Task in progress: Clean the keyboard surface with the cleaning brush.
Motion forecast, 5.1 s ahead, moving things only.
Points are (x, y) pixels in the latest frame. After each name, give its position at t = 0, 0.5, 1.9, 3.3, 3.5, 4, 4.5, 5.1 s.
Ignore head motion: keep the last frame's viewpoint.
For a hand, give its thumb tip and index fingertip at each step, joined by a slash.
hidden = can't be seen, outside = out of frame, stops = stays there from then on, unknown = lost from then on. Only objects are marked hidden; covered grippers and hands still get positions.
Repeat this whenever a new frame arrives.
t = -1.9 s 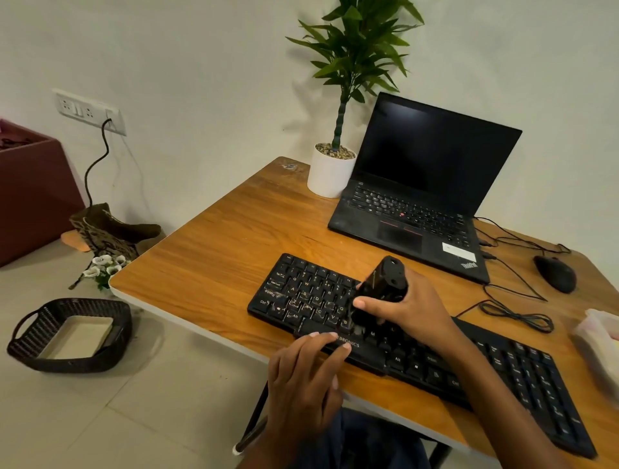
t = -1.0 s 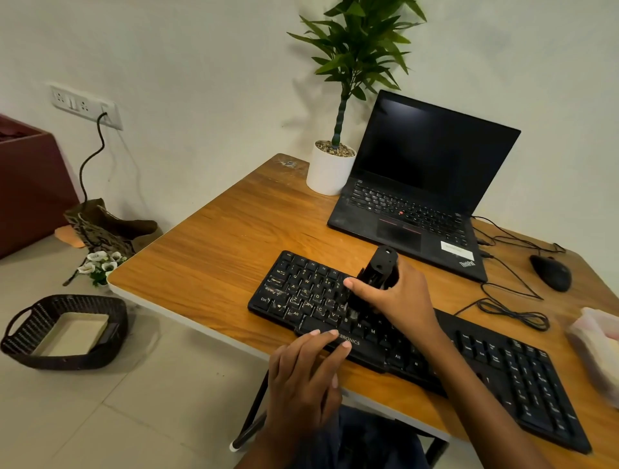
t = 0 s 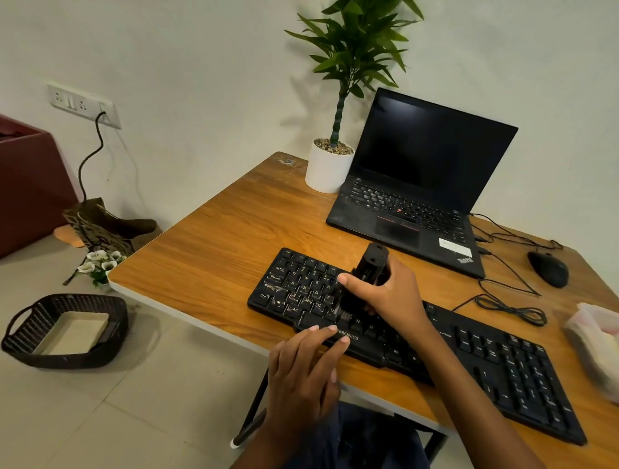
black cleaning brush: (366, 274) (356, 270) (361, 272) (349, 265) (344, 272) (338, 262) (346, 265) (353, 262)
left hand: (332, 361)/(344, 331) (331, 361)/(344, 331) (331, 357)/(343, 330) (330, 358)/(341, 330) (330, 357)/(342, 329) (329, 359)/(341, 330) (330, 354)/(341, 330) (318, 325)/(272, 243)
right hand: (336, 275)/(359, 271) (326, 271)/(353, 266) (335, 266)/(359, 267) (322, 256)/(346, 254) (318, 265)/(339, 262) (310, 258)/(333, 254) (319, 258)/(341, 256) (325, 265)/(345, 257)

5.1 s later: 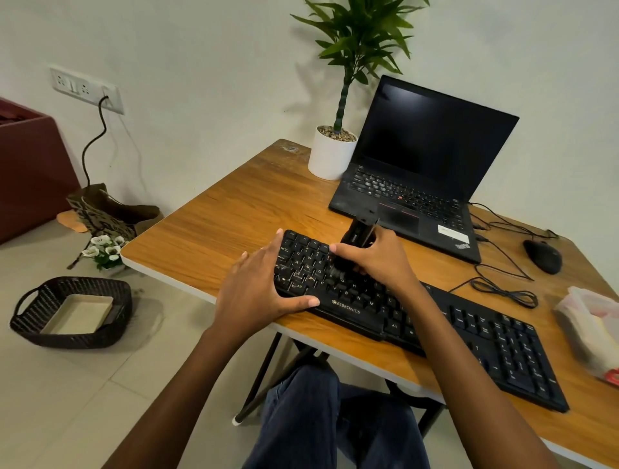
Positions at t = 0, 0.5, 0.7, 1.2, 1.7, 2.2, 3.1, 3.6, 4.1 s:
black cleaning brush: (355, 242) (343, 251) (349, 246) (339, 248) (335, 237) (331, 246) (322, 241) (332, 238) (307, 232)
right hand: (328, 244)/(348, 238) (313, 260)/(331, 256) (323, 249)/(341, 247) (311, 255)/(328, 252) (313, 244)/(330, 240) (306, 253)/(320, 254) (298, 252)/(311, 248) (307, 247)/(320, 241) (288, 251)/(298, 245)

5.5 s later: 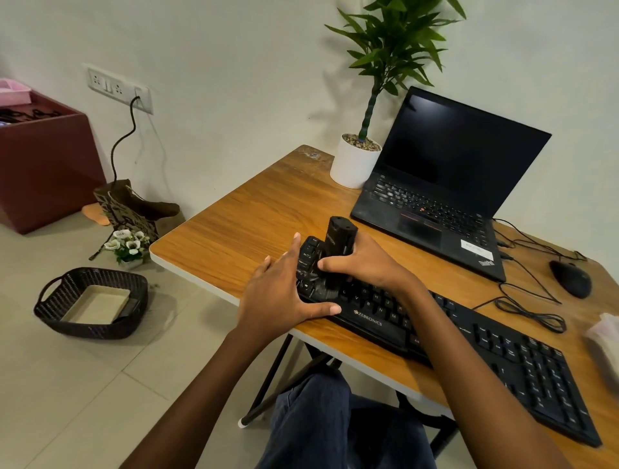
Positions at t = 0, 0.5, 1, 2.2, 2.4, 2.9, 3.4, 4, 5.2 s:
black cleaning brush: (336, 250) (329, 254) (309, 249) (326, 243) (316, 230) (310, 233) (314, 233) (331, 234) (323, 236)
left hand: (344, 302)/(299, 225) (315, 303)/(288, 225) (312, 299)/(282, 222) (313, 300)/(283, 223) (313, 300)/(283, 223) (313, 299)/(282, 223) (313, 299)/(285, 226) (316, 286)/(289, 228) (317, 287)/(286, 223)
right hand: (314, 261)/(321, 252) (306, 272)/(308, 256) (286, 266)/(290, 255) (305, 252)/(309, 243) (294, 243)/(302, 237) (287, 246)/(297, 242) (291, 242)/(301, 236) (309, 238)/(319, 236) (305, 246)/(311, 235)

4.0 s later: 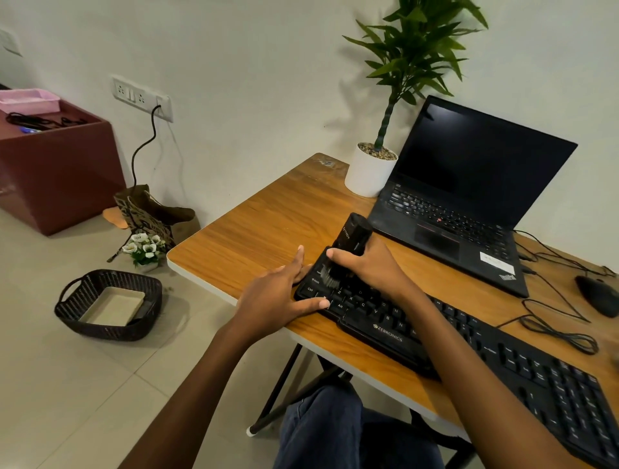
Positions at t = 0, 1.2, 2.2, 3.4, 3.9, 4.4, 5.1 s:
black cleaning brush: (347, 245) (339, 247) (353, 252) (388, 254) (411, 264) (430, 307) (502, 356)
left hand: (331, 298)/(304, 238) (331, 299)/(301, 233) (335, 308)/(304, 233) (340, 311)/(307, 237) (333, 310)/(306, 237) (401, 355)/(383, 259) (404, 366)/(386, 267)
right hand: (325, 249)/(335, 246) (321, 256)/(327, 246) (332, 269)/(334, 253) (377, 261)/(383, 254) (404, 270)/(412, 264) (426, 323)/(432, 304) (501, 383)/(499, 347)

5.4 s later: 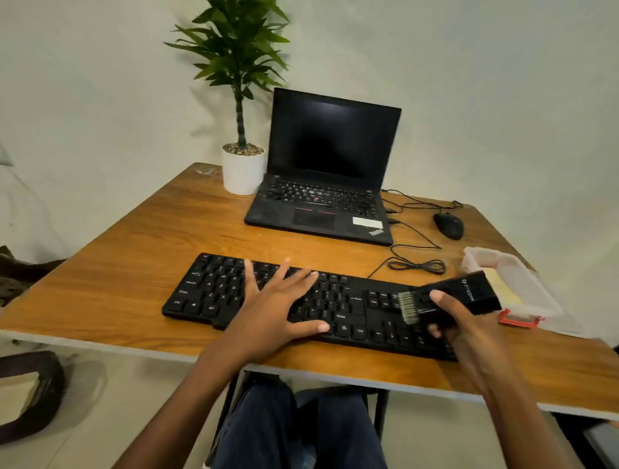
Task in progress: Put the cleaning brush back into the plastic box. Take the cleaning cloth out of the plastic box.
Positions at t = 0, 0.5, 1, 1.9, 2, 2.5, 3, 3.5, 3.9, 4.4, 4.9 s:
black cleaning brush: (453, 299) (401, 364) (398, 361) stops
yellow cleaning cloth: (500, 287) (500, 287) (500, 287) (486, 273) (484, 273) (511, 271) (498, 226) (395, 264) (395, 260) (406, 264) (412, 269)
left hand: (334, 327)/(321, 261) (416, 402)/(401, 334) (406, 385)/(400, 329) (498, 295)/(493, 280) (496, 295)/(492, 281) (490, 273)/(487, 250) (461, 193)/(445, 173) (375, 221)/(382, 230) (374, 242)/(357, 214) (379, 224)/(382, 229) (374, 234)/(380, 244)
right hand: (426, 296)/(437, 283) (425, 381)/(436, 340) (419, 374)/(431, 343) (488, 289)/(486, 285) (489, 287)/(484, 280) (530, 249)/(530, 255) (540, 205)/(546, 205) (462, 242)/(414, 245) (411, 272)/(446, 223) (422, 264)/(429, 219) (442, 253)/(435, 240)

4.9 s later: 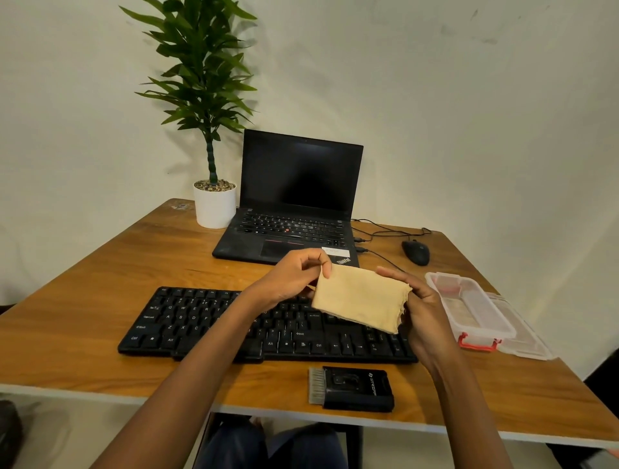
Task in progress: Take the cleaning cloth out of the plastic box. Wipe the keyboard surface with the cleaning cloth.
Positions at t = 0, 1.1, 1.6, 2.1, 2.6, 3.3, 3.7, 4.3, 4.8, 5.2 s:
yellow cleaning cloth: (360, 297) (391, 303) (332, 303) (361, 298) (333, 292) (292, 293) (216, 291) (158, 286) (161, 285) (129, 334)
left hand: (326, 264)/(329, 274) (306, 359)/(309, 289) (309, 357)/(307, 280) (301, 353)/(298, 276) (292, 356)/(282, 269) (150, 283)/(153, 268) (127, 284)/(130, 271) (117, 281)/(102, 264) (156, 344)/(102, 278) (153, 340)/(85, 273)
right hand: (389, 280)/(378, 269) (394, 312)/(394, 291) (320, 309)/(318, 304) (358, 304)/(354, 288) (343, 275)/(334, 268) (281, 296)/(278, 293) (201, 297)/(203, 291) (167, 275)/(160, 268) (163, 299)/(156, 283) (154, 353)/(126, 339)

